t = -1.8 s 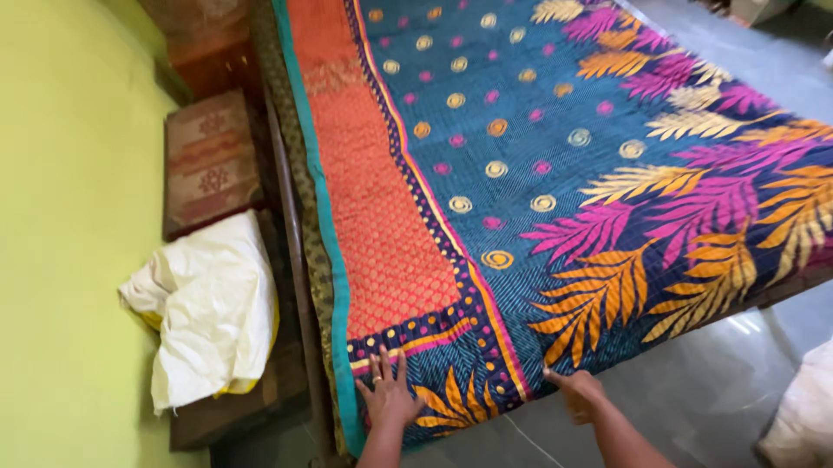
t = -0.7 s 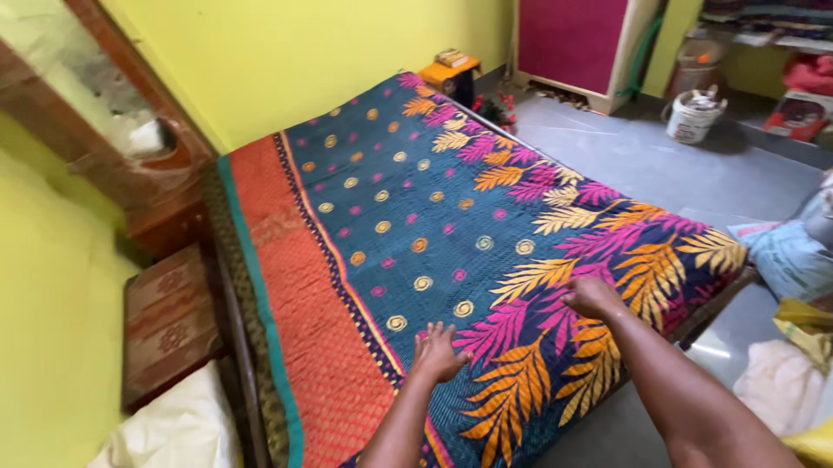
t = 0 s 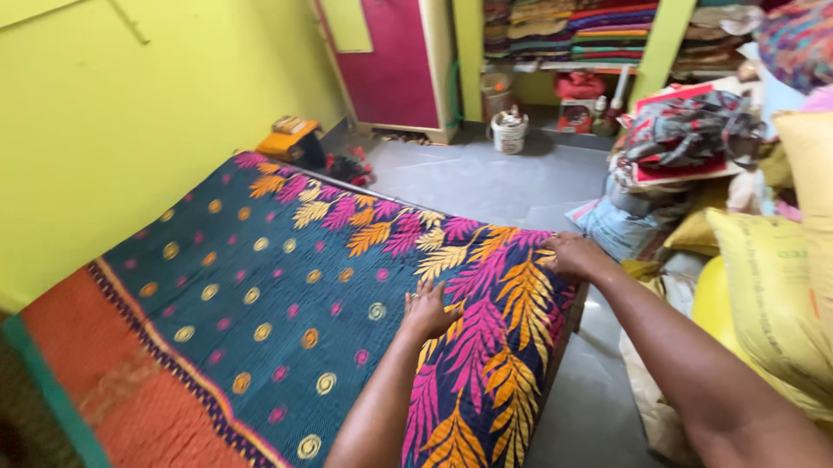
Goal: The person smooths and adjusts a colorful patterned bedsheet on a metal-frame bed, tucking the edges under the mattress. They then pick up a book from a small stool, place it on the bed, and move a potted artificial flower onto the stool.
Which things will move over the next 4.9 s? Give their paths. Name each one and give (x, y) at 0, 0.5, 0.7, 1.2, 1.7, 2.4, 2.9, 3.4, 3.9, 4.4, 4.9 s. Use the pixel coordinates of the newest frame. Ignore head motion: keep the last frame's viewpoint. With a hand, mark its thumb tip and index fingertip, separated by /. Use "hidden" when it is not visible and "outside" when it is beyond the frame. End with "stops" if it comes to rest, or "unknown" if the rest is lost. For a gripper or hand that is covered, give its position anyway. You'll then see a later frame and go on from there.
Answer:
left hand: (461, 313)/(440, 281) (554, 238)/(536, 213) (582, 207)/(564, 184) (592, 162)/(573, 144) (559, 110)/(540, 96) (509, 117)/(485, 115) (472, 116)/(449, 118) (400, 126)/(377, 129) (350, 128)/(328, 136) (340, 156)/(325, 168) (340, 160)/(337, 173)
right hand: (545, 266)/(543, 246) (636, 206)/(636, 186) (656, 180)/(654, 157) (661, 138)/(651, 123) (630, 72)/(622, 56) (542, 70)/(527, 62) (494, 82)/(479, 75) (419, 75)/(402, 69) (352, 75)/(336, 73) (310, 115)/(295, 118) (317, 151)/(306, 157)

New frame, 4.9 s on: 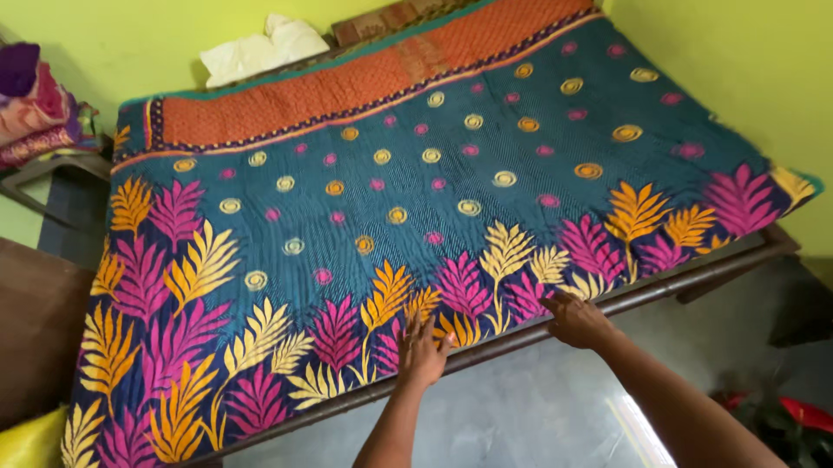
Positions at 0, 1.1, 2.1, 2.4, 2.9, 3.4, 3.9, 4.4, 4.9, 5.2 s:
metal-frame bed with patterned sheet: (391, 208) (394, 212) (398, 230) (400, 236) (404, 231) (401, 228) (390, 220) (389, 214) (392, 205) (400, 193)
left hand: (451, 333)/(430, 312) (443, 321)/(412, 306) (439, 319)/(413, 303) (438, 316)/(412, 300) (440, 316)/(414, 300) (441, 314)/(416, 299) (441, 312)/(415, 296) (442, 311)/(415, 297) (445, 314)/(419, 301) (451, 322)/(422, 309)
right hand: (548, 325)/(543, 297) (501, 292)/(500, 269) (500, 290)/(498, 268) (498, 288)/(498, 266) (501, 287)/(501, 266) (502, 287)/(500, 265) (499, 286)/(497, 263) (499, 282)/(496, 259) (506, 287)/(502, 264) (512, 300)/(512, 276)

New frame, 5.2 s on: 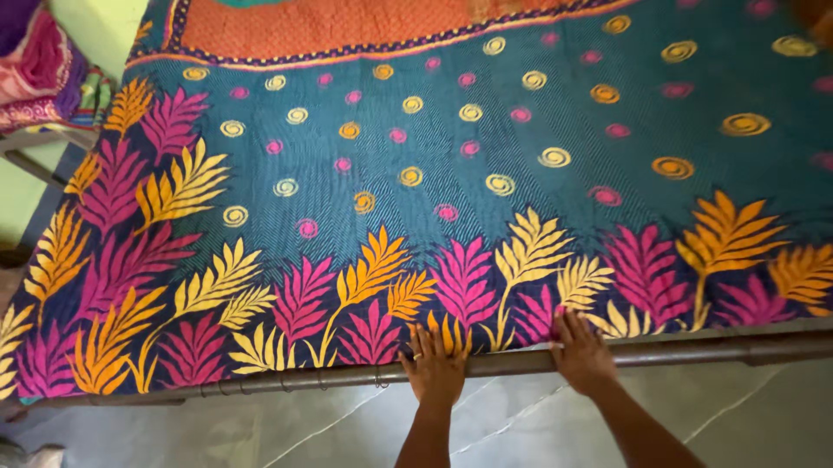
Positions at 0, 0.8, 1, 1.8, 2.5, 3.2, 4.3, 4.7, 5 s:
metal-frame bed with patterned sheet: (436, 175) outside stops
left hand: (466, 353)/(434, 326) (594, 376)/(589, 356) (682, 379)/(677, 331) outside outside outside outside outside outside
right hand: (553, 345)/(561, 313) outside outside unknown

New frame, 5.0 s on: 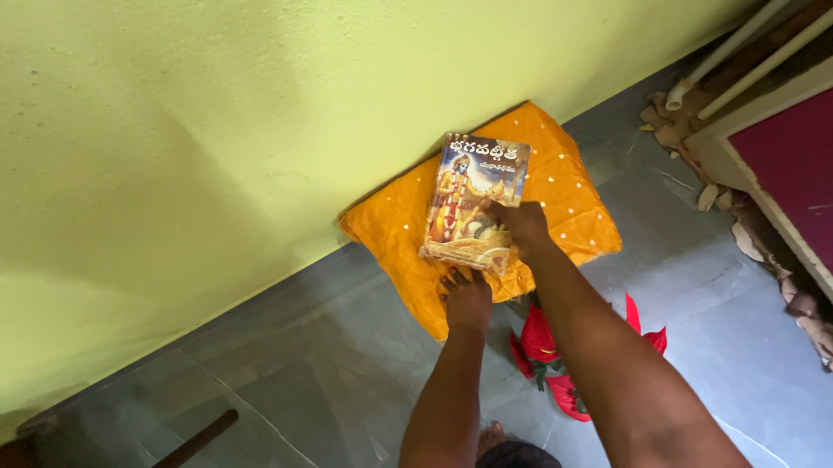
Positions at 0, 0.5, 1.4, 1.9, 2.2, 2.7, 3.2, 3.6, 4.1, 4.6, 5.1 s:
book with illustrated cover: (475, 202) (470, 204) (492, 259) outside hidden hidden hidden hidden outside outside hidden
left hand: (479, 284)/(467, 264) (478, 296)/(472, 282) (431, 282)/(367, 269) (271, 418)/(194, 404) outside unknown
right hand: (487, 207)/(495, 216) (480, 212)/(510, 195) (509, 234)/(538, 189) (477, 293)/(474, 268) outside unknown

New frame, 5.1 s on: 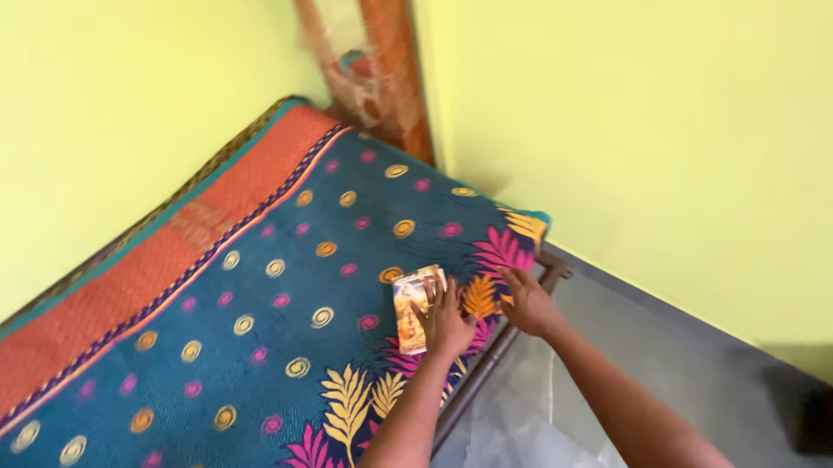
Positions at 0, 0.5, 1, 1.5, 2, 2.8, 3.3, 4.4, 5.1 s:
small dark floral stool: (807, 403) (807, 403) (807, 403) (807, 403) (807, 403) outside (824, 408) (721, 380) (692, 370)
orange dotted cloth: outside outside outside outside outside outside (811, 417) (734, 376) (708, 364)
left hand: (474, 317)/(449, 279) (547, 325)/(529, 278) (702, 430)/(697, 369) outside/(794, 418) (736, 439)/(734, 404) (731, 428)/(717, 397) (730, 430)/(720, 400) (621, 392)/(609, 365) (604, 383)/(597, 357)
right hand: (503, 303)/(502, 266) (627, 328)/(644, 286) outside/(829, 442) outside outside outside outside (726, 443)/(762, 448) (706, 429)/(740, 431)

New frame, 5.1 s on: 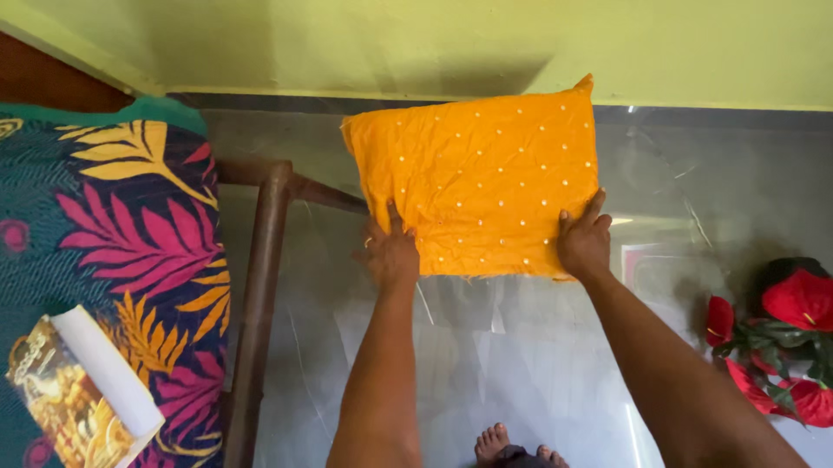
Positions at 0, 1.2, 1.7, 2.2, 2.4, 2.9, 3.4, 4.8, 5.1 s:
orange dotted cloth: (479, 185) (709, 229) hidden hidden hidden hidden outside hidden hidden
left hand: (414, 233)/(388, 202) (637, 330)/(666, 290) unknown
right hand: (563, 215)/(606, 192) (677, 314)/(731, 215) unknown

